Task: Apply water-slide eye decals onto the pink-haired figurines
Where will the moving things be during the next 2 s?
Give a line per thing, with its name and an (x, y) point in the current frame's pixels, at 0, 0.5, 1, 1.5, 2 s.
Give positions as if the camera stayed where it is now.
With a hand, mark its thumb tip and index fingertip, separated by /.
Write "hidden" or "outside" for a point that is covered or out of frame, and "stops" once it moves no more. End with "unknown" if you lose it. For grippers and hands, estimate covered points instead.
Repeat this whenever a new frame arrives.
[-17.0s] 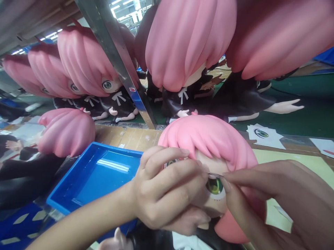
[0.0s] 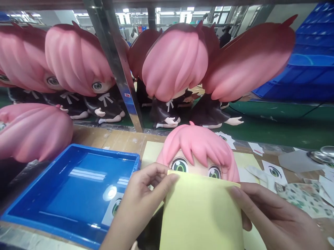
yellow paper sheet: (202, 215) (196, 227) hidden (224, 202) hidden
left hand: (178, 173)/(175, 182) (164, 181)/(162, 180) (168, 200)/(180, 181) (177, 194)/(168, 178) (173, 209)/(172, 199)

